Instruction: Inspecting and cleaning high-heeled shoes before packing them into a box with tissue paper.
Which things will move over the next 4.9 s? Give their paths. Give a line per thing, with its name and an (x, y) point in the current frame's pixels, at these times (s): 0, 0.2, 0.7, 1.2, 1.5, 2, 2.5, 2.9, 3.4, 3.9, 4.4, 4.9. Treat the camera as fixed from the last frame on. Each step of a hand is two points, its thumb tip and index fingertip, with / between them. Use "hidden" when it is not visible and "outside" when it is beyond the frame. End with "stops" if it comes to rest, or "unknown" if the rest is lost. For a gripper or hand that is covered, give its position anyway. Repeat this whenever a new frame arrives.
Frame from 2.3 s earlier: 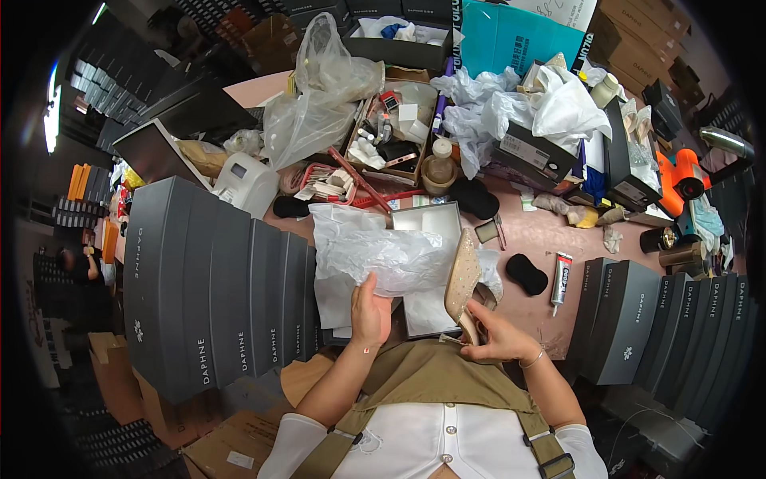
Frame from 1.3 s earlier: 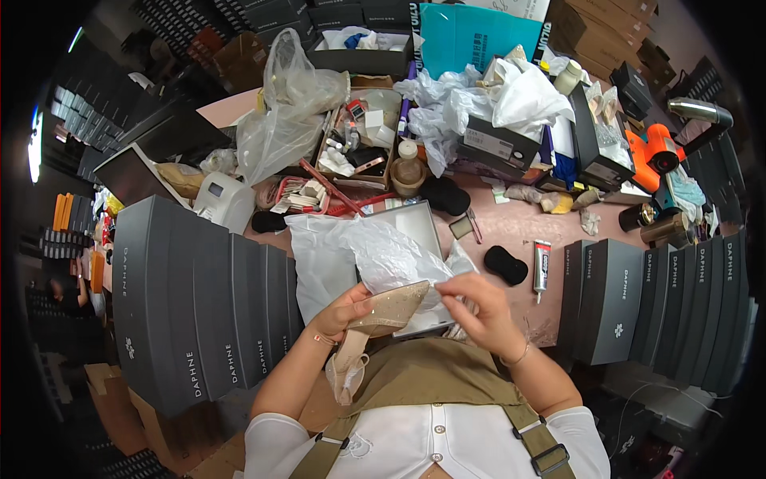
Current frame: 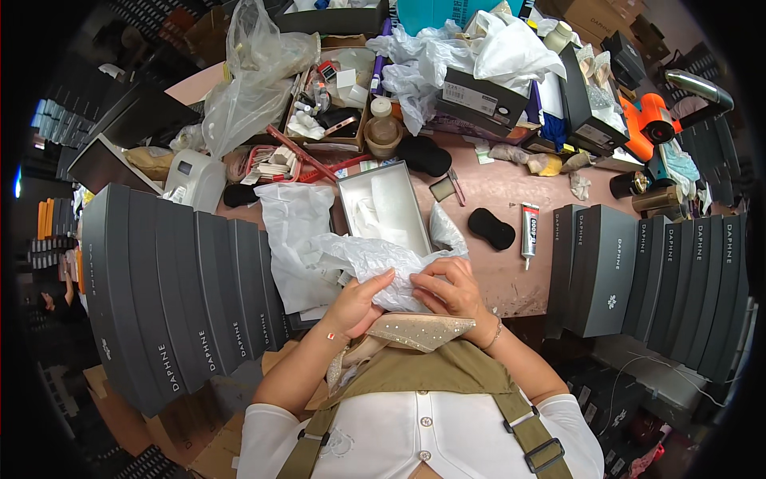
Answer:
beige rhinestone high-heeled shoe: (389, 334) (389, 336) (389, 328) (383, 321) (383, 321) (399, 332) (405, 334) (403, 334) (402, 335) (402, 333) (405, 334) (411, 342)
crinkled white tissue paper: (377, 263) (379, 267) (390, 267) (380, 268) (376, 266) (386, 270) (394, 276) (392, 276) (391, 278) (391, 278) (390, 276) (388, 283)
left hand: (389, 272)/(402, 265) (388, 270)/(404, 268) (385, 270)/(399, 267) (379, 284)/(400, 288) (384, 285)/(405, 292) (402, 299)/(408, 318) (412, 302)/(413, 325) (410, 302)/(412, 324) (411, 303)/(416, 320) (409, 302)/(418, 321) (410, 305)/(421, 313) (404, 320)/(410, 313)
right hand: (420, 294)/(416, 278) (421, 294)/(415, 282) (453, 262)/(442, 247) (469, 269)/(448, 256) (459, 283)/(439, 270) (452, 317)/(436, 305) (454, 331)/(443, 314) (450, 333)/(439, 315) (450, 333)/(441, 316) (448, 331)/(439, 316) (455, 323)/(444, 311) (456, 329)/(455, 315)

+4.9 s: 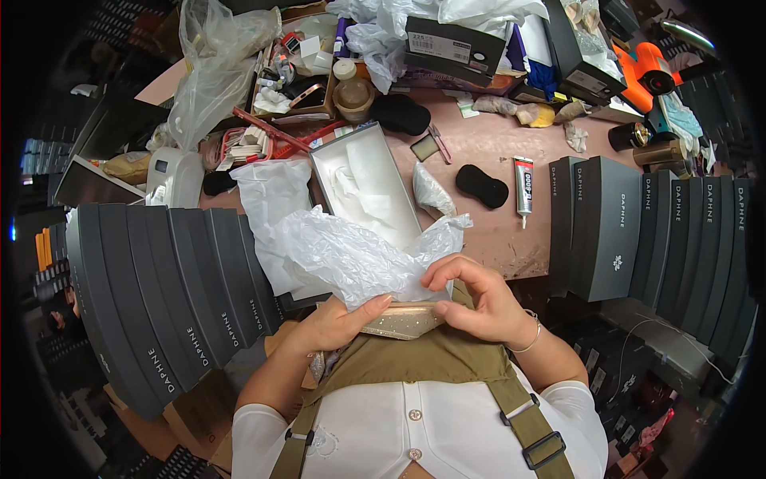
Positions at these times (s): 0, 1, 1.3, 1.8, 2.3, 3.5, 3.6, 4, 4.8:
beige rhinestone high-heeled shoe: (393, 321) (402, 327) (397, 317) (315, 230) (337, 200) (347, 184) (340, 179) (289, 195) (297, 227)
crinkled white tissue paper: (365, 257) (365, 266) (370, 257) (284, 196) (295, 182) (299, 229) (297, 239) (294, 265) (340, 243)
left hand: (384, 297)/(394, 287) (398, 305)/(405, 292) (389, 293)/(398, 285) (317, 229)/(315, 196) (352, 214)/(335, 188) (258, 246)/(268, 235) (258, 253)/(268, 245) (276, 286)/(283, 277) (292, 245)/(303, 240)
right hand: (440, 305)/(438, 289) (433, 317)/(435, 305) (440, 285)/(438, 279) (454, 224)/(452, 254) (370, 300)/(366, 226) (360, 248)/(367, 199) (351, 248)/(357, 198) (307, 258)/(305, 209) (339, 242)/(341, 216)

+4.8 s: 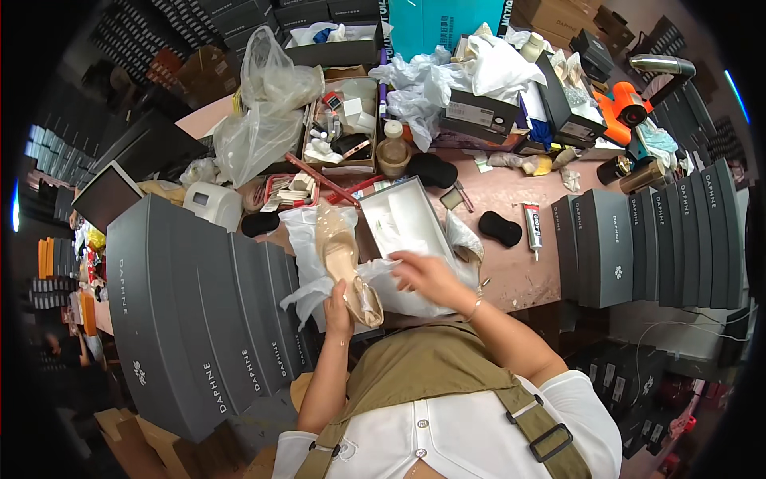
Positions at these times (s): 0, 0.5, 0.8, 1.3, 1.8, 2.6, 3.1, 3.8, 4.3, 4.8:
beige rhinestone high-heeled shoe: (343, 266) (352, 247) (387, 207) stops
crinkled white tissue paper: (381, 283) (391, 274) (360, 247) (366, 236) stops
beige high-heeled shoe with tissue-wrapped toe: (466, 245) (466, 245) (466, 245) (466, 245) (459, 236) (588, 247) (506, 298) (519, 267) (516, 249) (517, 267)
white fabric shoe bag: (401, 228) (401, 228) (487, 192) (428, 270) (443, 298) (496, 177) (475, 212) (490, 231) (517, 235) (519, 250)
left hand: (341, 281)/(349, 278) (344, 272)/(349, 264) (387, 226)/(391, 226) (380, 268)/(372, 246) (400, 291)/(413, 280) (446, 181)/(444, 171) (444, 189)/(451, 178) (462, 256)/(457, 242) (521, 305)/(536, 288) (518, 342)/(531, 312)
right hand: (397, 272)/(394, 252) (411, 263)/(409, 254) (491, 216)/(491, 212) (427, 328)/(419, 315) (465, 311)/(468, 279) (656, 317)/(624, 293) (553, 338)/(535, 317) (565, 263)/(530, 262) (560, 276)/(532, 255) (525, 267)/(501, 243)

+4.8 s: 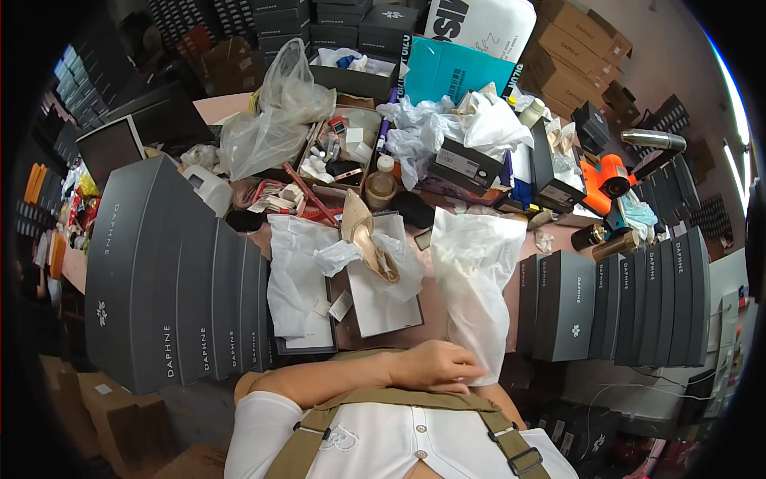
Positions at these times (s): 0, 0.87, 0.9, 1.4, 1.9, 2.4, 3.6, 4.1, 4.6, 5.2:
beige rhinestone high-heeled shoe: (365, 237) (365, 237) (365, 237) (360, 232) (333, 241) (347, 236) (353, 243) stops
crinkled white tissue paper: (339, 256) (339, 256) (339, 256) (334, 261) (316, 280) (333, 280) (344, 277) stops
beige high-heeled shoe with tissue-wrapped toe: (472, 305) (451, 290) (451, 288) (410, 240) (367, 247) hidden hidden hidden hidden hidden
white fabric shoe bag: (475, 287) (446, 291) (443, 289) (407, 249) (370, 258) (377, 250) (377, 262) stops
white fabric shoe bag: (297, 273) (297, 273) (297, 273) (297, 273) (297, 273) (297, 273) (361, 314) (377, 314) stops
gray shoebox lid: (306, 321) (306, 321) (306, 321) (306, 321) (306, 321) (306, 321) (306, 321) (296, 291) (307, 283) (297, 308)
small white paper tag: (341, 305) (341, 305) (341, 305) (341, 305) (341, 305) (341, 305) (341, 305) (329, 311) (349, 310) (271, 306)
left hand: (463, 374)/(479, 348) (405, 286)/(391, 268) (398, 286)/(383, 271) (371, 262)/(365, 256) (352, 274)/(349, 269) (368, 279)/(361, 275) (384, 322)/(389, 319) (329, 317)/(325, 315) (336, 320)/(331, 320) (274, 315)/(277, 311)
right hand: (479, 306)/(460, 281) (451, 294)/(449, 281) (451, 290)/(450, 279) (409, 259)/(419, 234) (375, 261)/(379, 234) (392, 297)/(384, 269) (399, 327)/(390, 310) (393, 314)/(394, 314) (398, 317)/(394, 298) (388, 310)/(382, 288)

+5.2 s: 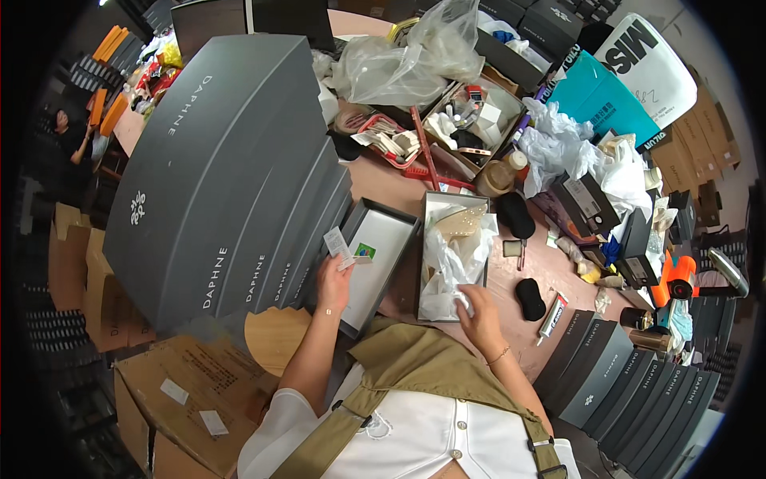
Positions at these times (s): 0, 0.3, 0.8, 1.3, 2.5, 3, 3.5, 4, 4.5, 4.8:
beige rhinestone high-heeled shoe: (455, 226) (455, 226) (455, 226) (455, 226) (431, 131) (507, 60) hidden hidden hidden hidden
crinkled white tissue paper: (433, 257) (433, 257) (433, 257) (433, 257) (402, 185) hidden hidden hidden hidden hidden
white fabric shoe bag: (467, 255) (467, 255) (467, 255) (467, 255) (461, 189) (520, 35) (529, 63) stops
white fabric shoe bag: (443, 297) (452, 294) (452, 294) (452, 294) (438, 273) (541, 91) (540, 109) stops
gray shoebox base with white interior: (454, 257) (454, 257) (455, 257) (446, 255) (428, 208) (518, 81) (517, 98) stops
gray shoebox lid: (371, 263) (374, 257) (374, 257) (364, 256) (380, 210) (499, 101) stops
small white paper tag: (336, 244) (354, 262) (449, 310) hidden hidden hidden hidden hidden hidden hidden
gray shoebox base with white interior: hidden hidden hidden hidden hidden hidden (245, 149) (334, 191) (471, 295) (477, 287)
gray DAPHNE shoebox lid: (180, 150) (180, 150) (180, 150) (180, 150) (180, 150) (180, 150) (180, 150) (300, 164) (467, 285) (468, 277)
left hand: (336, 255)/(340, 253) (353, 270)/(359, 267) (444, 313)/(445, 305) (339, 285)/(330, 261) (392, 264)/(400, 247) (490, 111)/(501, 111) (388, 276)/(370, 228) (235, 299)/(200, 241) (432, 283)/(433, 288) (432, 278)/(428, 282)
right hand: (456, 303)/(462, 281) (393, 309)/(383, 289) (467, 326)/(466, 321) (473, 302)/(475, 297) (495, 269)/(498, 271) (573, 100)/(576, 113) (538, 128)/(535, 109) (391, 246)/(384, 178) (485, 313)/(480, 317) (489, 305)/(481, 308)

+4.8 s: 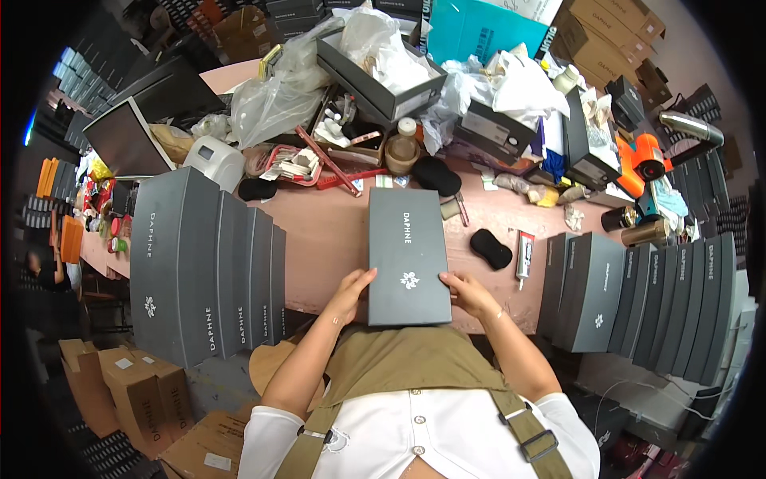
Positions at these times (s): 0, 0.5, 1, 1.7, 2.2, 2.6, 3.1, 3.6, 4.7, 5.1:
gray shoebox base with white interior: (408, 262) (394, 246) stops
gray DAPHNE shoebox lid: (407, 255) (313, 257) stops
beige rhinestone high-heeled shoe: hidden hidden hidden (412, 249) (391, 292) (397, 269) (430, 275) (395, 281) (392, 280) (395, 264)
white fabric shoe bag: hidden (394, 235) (392, 236) (416, 210) (395, 293) (382, 259) (278, 211) (313, 224) stops
crinkled white tissue paper: hidden hidden hidden hidden hidden hidden (412, 238) (382, 235) (381, 227) (450, 59)
left hand: (373, 271)/(377, 276) (375, 247)/(380, 237) (397, 265)/(390, 259) (377, 263)/(413, 267) (351, 288)/(363, 266) (323, 234)/(329, 225) (293, 244)/(285, 230) (368, 256)/(398, 256) (387, 269)/(415, 277) (385, 269)/(418, 271)
right hand: (440, 273)/(437, 279) (427, 251)/(429, 235) (411, 238)/(418, 236) (429, 255)/(438, 256) (448, 296)/(431, 260) (445, 307)/(444, 283) (453, 314)/(469, 301) (406, 268)/(395, 252) (416, 226)/(415, 224) (492, 49)/(489, 46)

